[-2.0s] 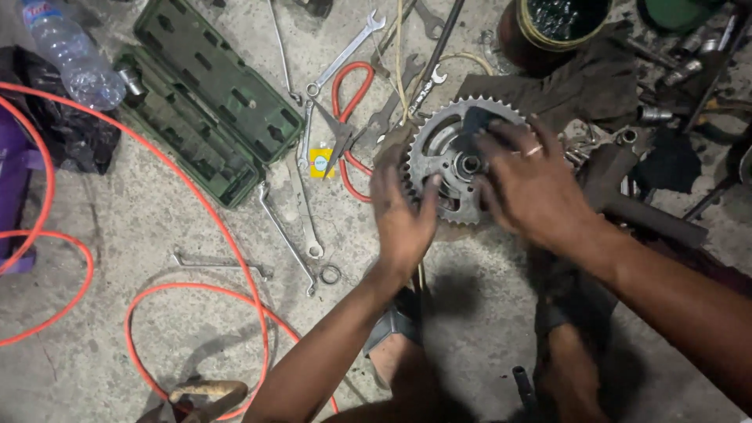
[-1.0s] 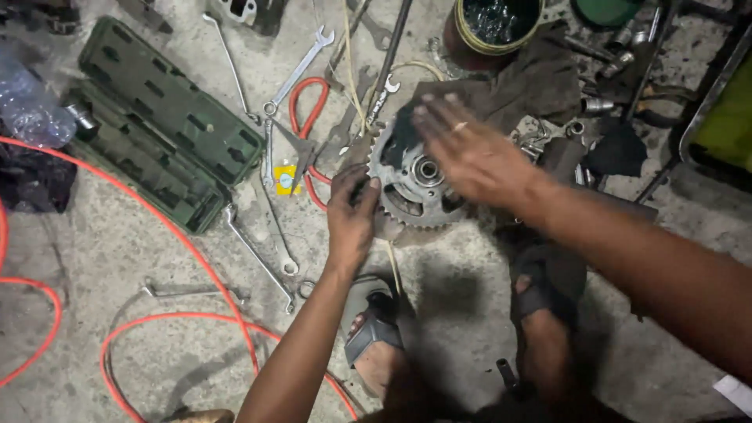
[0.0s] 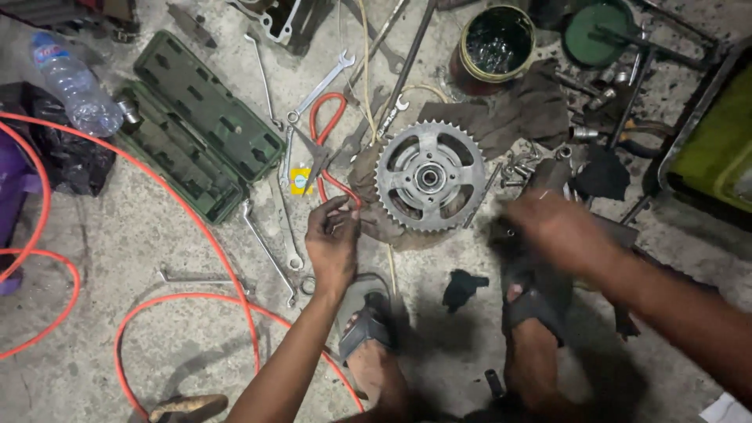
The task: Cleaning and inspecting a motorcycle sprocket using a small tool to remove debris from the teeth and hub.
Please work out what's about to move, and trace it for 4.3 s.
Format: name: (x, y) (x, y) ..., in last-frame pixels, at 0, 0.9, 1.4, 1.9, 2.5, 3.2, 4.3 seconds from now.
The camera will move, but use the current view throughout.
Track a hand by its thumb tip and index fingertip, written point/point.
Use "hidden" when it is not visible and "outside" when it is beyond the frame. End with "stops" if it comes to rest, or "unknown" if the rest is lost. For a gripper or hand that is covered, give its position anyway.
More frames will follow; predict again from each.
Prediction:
dark heavy hammer: (550, 184) (582, 217) hidden hidden (603, 219) stops
left hand: (356, 209)/(344, 196) (336, 220)/(349, 220) (357, 209)/(367, 210) (384, 197)/(362, 178) (387, 172)/(378, 158) (386, 167)/(377, 156) (425, 168)/(393, 143)
right hand: (520, 226)/(506, 212) (566, 199)/(583, 182) (541, 207)/(537, 165) (543, 163)/(558, 147) (487, 206)/(489, 193) (495, 215)/(487, 198) (452, 186)/(465, 178)

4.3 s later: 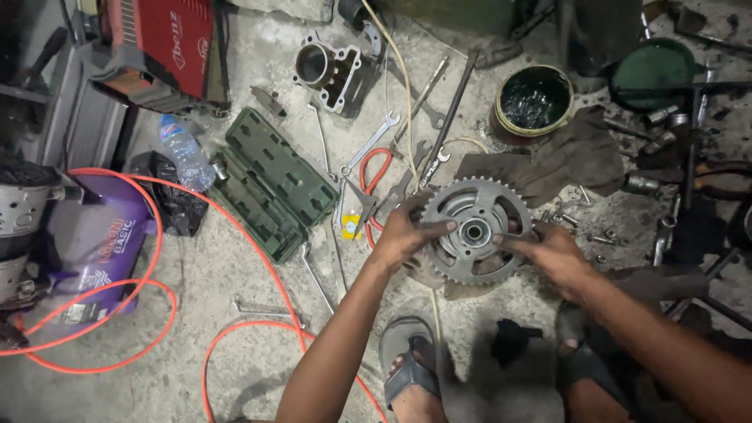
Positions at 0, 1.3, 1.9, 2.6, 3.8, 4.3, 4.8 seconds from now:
steel sprocket with hub: (475, 231) (466, 226) (467, 225) (466, 230) (461, 287) (463, 253) (456, 232)
left hand: (462, 227)/(437, 201) (446, 226)/(423, 213) (447, 243)/(425, 220) (451, 239)/(425, 218) (427, 295)/(417, 256) (457, 254)/(434, 237) (444, 239)/(416, 219)
right hand: (494, 244)/(509, 235) (497, 224)/(515, 209) (505, 237)/(517, 206) (505, 236)/(517, 207) (539, 301)/(525, 238) (499, 250)/(507, 233) (498, 232)/(512, 201)

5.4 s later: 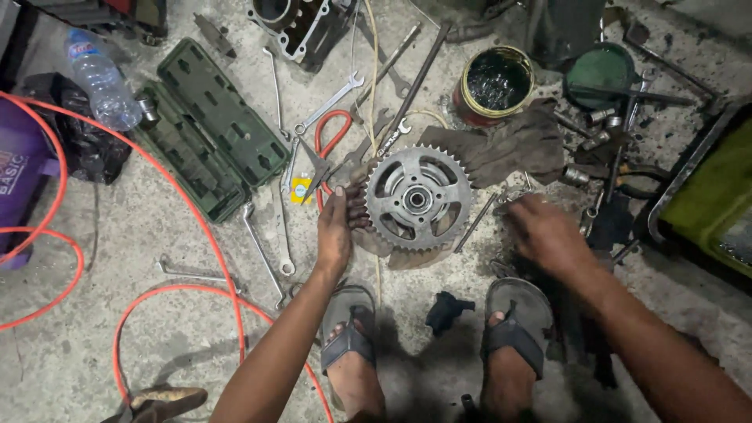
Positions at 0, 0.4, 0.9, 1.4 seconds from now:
small silver bolt: hidden (495, 209) (463, 239) (536, 158)
left hand: (338, 189)/(355, 191) (391, 235)/(397, 227) (465, 247)/(453, 239) (383, 211)/(386, 207)
right hand: (522, 243)/(511, 213) (493, 219)/(488, 210) (474, 239)/(466, 227) (545, 171)/(556, 151)

